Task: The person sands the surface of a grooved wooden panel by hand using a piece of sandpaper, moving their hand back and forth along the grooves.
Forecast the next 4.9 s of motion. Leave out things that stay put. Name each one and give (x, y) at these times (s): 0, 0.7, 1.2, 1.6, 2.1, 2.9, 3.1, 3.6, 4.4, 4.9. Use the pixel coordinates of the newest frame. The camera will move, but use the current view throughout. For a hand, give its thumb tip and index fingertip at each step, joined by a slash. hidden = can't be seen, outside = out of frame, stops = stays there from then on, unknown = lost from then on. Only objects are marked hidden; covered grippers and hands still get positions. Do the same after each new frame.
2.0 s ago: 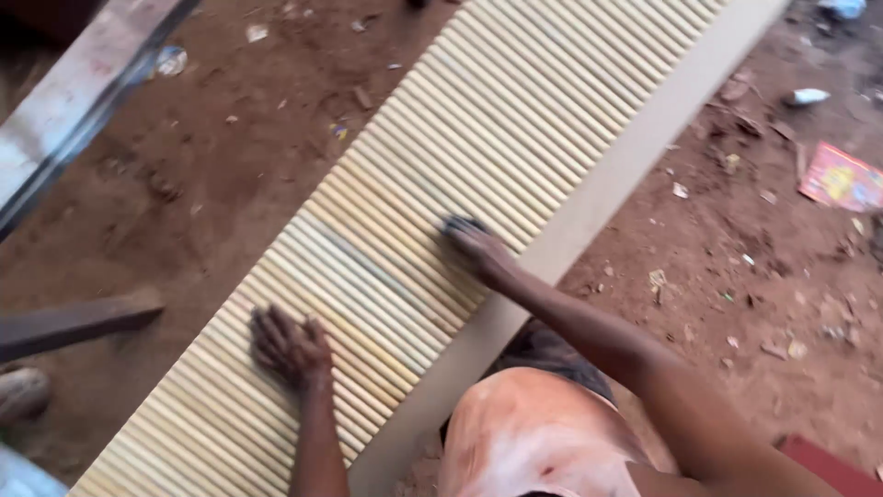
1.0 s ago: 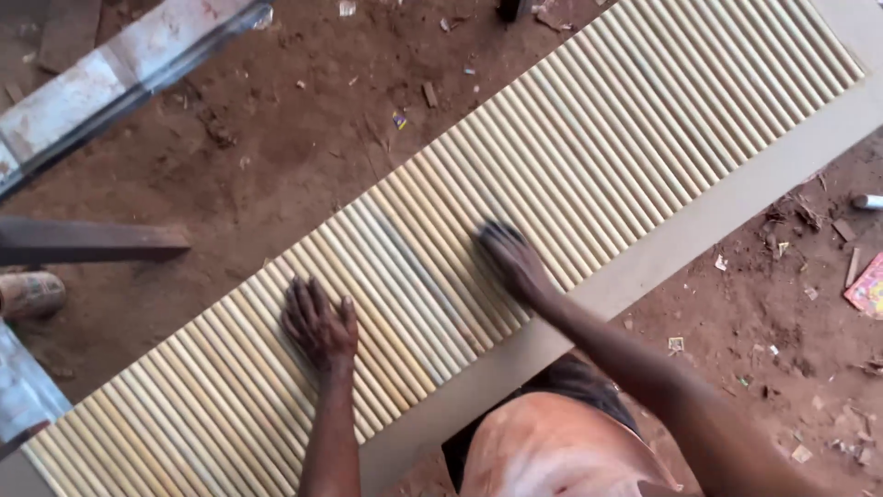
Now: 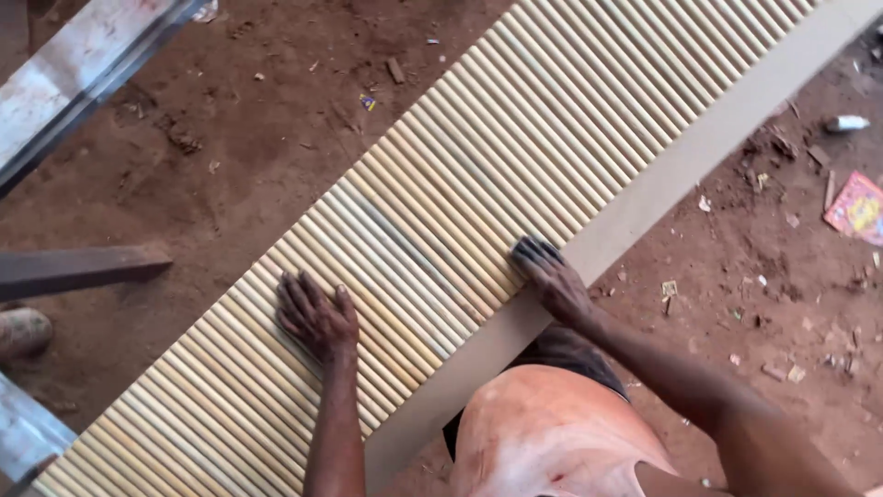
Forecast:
small dark piece of sandpaper: (528, 250) (466, 166) (475, 188) (469, 185) (483, 202) (430, 140) (461, 185) (464, 195) (462, 187) (510, 239)
left hand: (340, 287)/(301, 274) (346, 278)/(303, 266) (350, 280)/(307, 264) (349, 281)/(309, 265) (342, 277)/(300, 264) (354, 287)/(315, 271) (357, 288)/(318, 274) (358, 287)/(321, 273) (356, 286)/(318, 270) (350, 280)/(311, 265)
right hand: (525, 264)/(514, 244) (475, 204)/(464, 186) (482, 208)/(465, 191) (479, 210)/(463, 190) (490, 224)/(474, 208) (431, 162)/(421, 149) (437, 168)/(433, 160) (463, 205)/(449, 186) (467, 205)/(457, 188) (510, 253)/(494, 232)

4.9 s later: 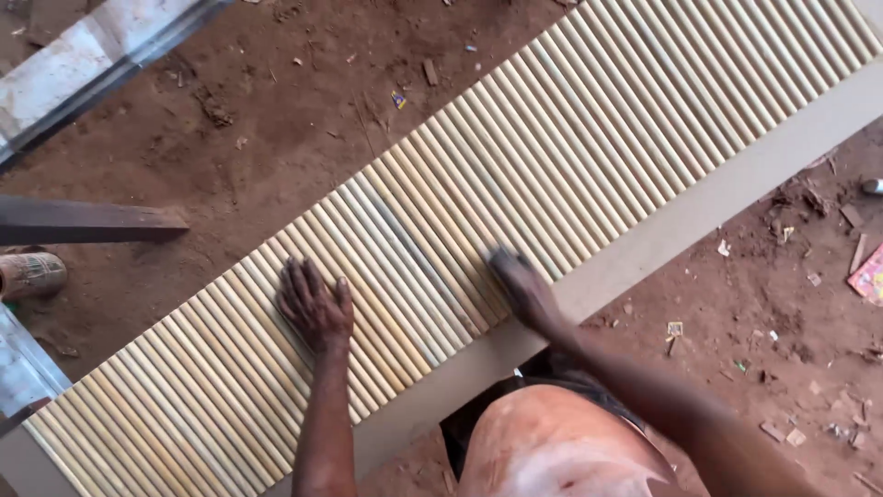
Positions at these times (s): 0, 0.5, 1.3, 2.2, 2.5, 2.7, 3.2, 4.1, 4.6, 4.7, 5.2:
small dark piece of sandpaper: (501, 260) (518, 282) (441, 160) (441, 156) (436, 133) (466, 170) (473, 175) (545, 259) (567, 299) (571, 282) (537, 256)
left hand: (341, 278)/(305, 258) (339, 272)/(304, 253) (346, 273)/(311, 254) (352, 274)/(317, 256) (355, 271)/(322, 252) (358, 269)/(322, 250) stops
right hand: (499, 273)/(486, 251) (521, 294)/(506, 273) (441, 180)/(437, 173) (446, 176)/(432, 156) (441, 158)/(425, 133) (470, 190)/(455, 169) (478, 196)/(462, 169) (537, 257)/(522, 231) (580, 318)/(560, 289) (575, 299)/(561, 275) (534, 257)/(555, 248)

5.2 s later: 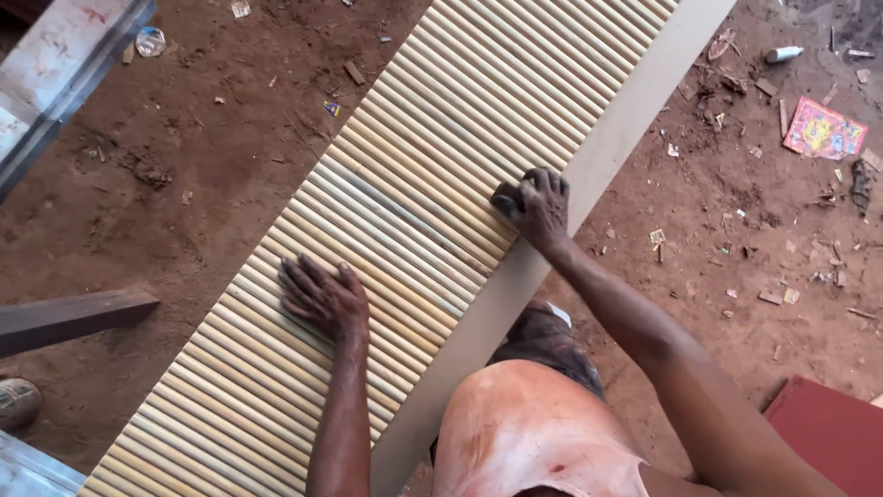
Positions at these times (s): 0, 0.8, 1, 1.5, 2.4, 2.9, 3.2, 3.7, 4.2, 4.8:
small dark piece of sandpaper: (505, 200) (419, 143) (431, 149) (429, 143) (478, 181) (509, 204) (439, 151) (445, 172) (453, 175) (446, 165)
right hand: (502, 202)/(519, 187) (412, 141)/(419, 131) (423, 149)/(429, 136) (414, 143)/(419, 129) (469, 184)/(471, 170) (500, 204)/(503, 193) (437, 160)/(442, 143) (444, 178)/(448, 169) (446, 178)/(451, 170) (432, 160)/(436, 150)

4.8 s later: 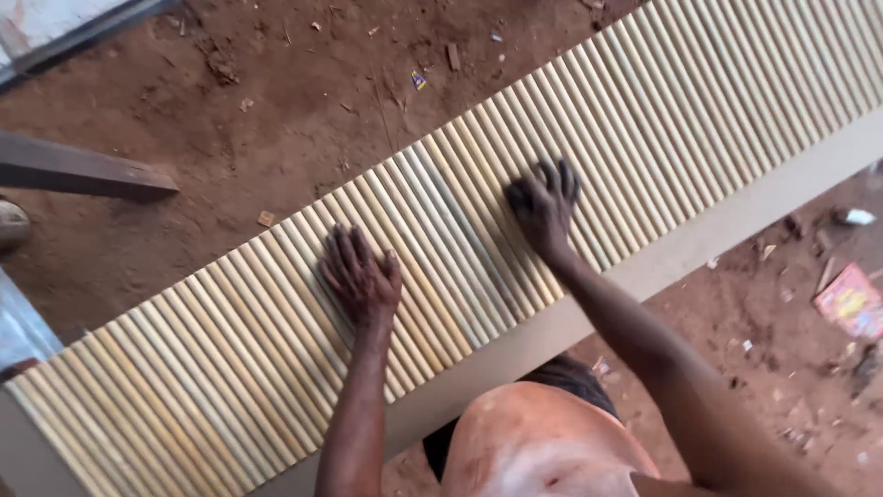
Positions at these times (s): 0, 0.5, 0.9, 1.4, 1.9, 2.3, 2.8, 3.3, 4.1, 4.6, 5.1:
small dark piece of sandpaper: (517, 195) (521, 202) (519, 202) (541, 255) (507, 203) (457, 120) (472, 150) (500, 198) (494, 180) (529, 254) (501, 201)
right hand: (506, 185)/(514, 177) (511, 194)/(519, 187) (511, 199)/(521, 188) (550, 267)/(548, 253) (508, 217)/(505, 200) (469, 142)/(466, 128) (475, 160)/(470, 142) (494, 212)/(495, 194) (496, 205)/(493, 187) (542, 277)/(527, 254) (495, 227)/(485, 205)

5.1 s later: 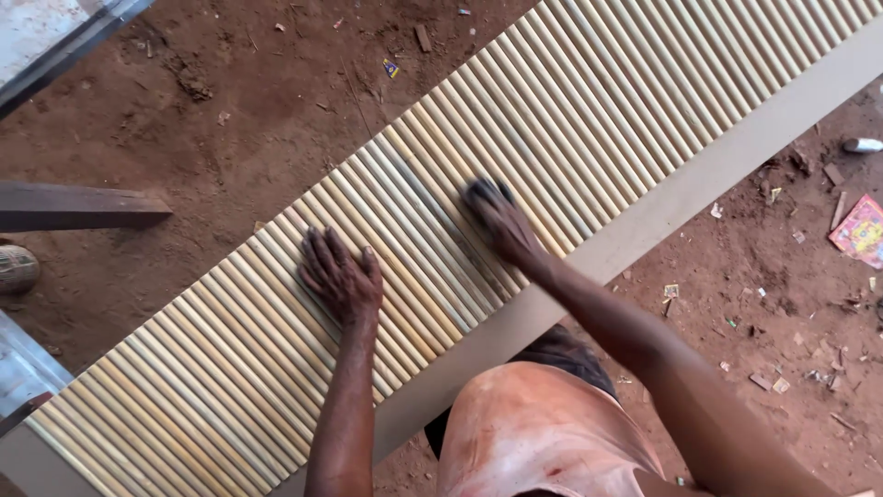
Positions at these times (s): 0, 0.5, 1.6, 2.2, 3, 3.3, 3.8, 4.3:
small dark piece of sandpaper: (480, 189) (437, 138) (446, 144) (524, 254) (494, 197) (490, 168) (458, 109) (429, 86)
left hand: (366, 248)/(326, 229) (368, 248)/(328, 228) (368, 246)/(329, 225) (365, 243)/(326, 223) (368, 235)/(328, 217) (373, 232)/(333, 212) (380, 235)/(342, 216) (372, 238)/(335, 219)
right hand: (476, 216)/(465, 194) (430, 163)/(427, 134) (451, 175)/(440, 153) (531, 283)/(515, 249) (492, 225)/(485, 199) (475, 193)/(476, 170) (461, 135)/(448, 110) (442, 116)/(419, 88)

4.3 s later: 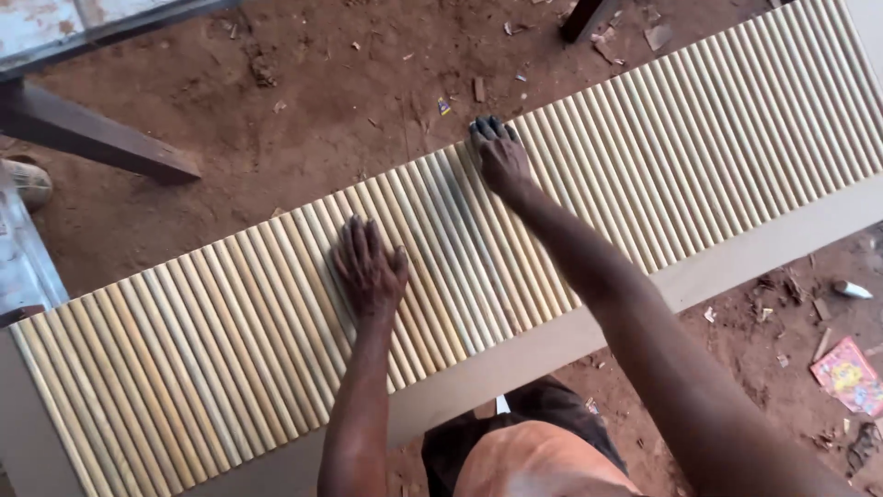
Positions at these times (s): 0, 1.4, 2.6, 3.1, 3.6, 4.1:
small dark piece of sandpaper: (483, 128) (498, 188) (497, 176) (498, 179) (481, 133) (516, 220)
right hand: (487, 156)/(474, 127) (511, 209)/(484, 189) (492, 170)/(495, 164) (493, 176)/(497, 172) (476, 130)/(482, 128) (509, 213)/(512, 201)

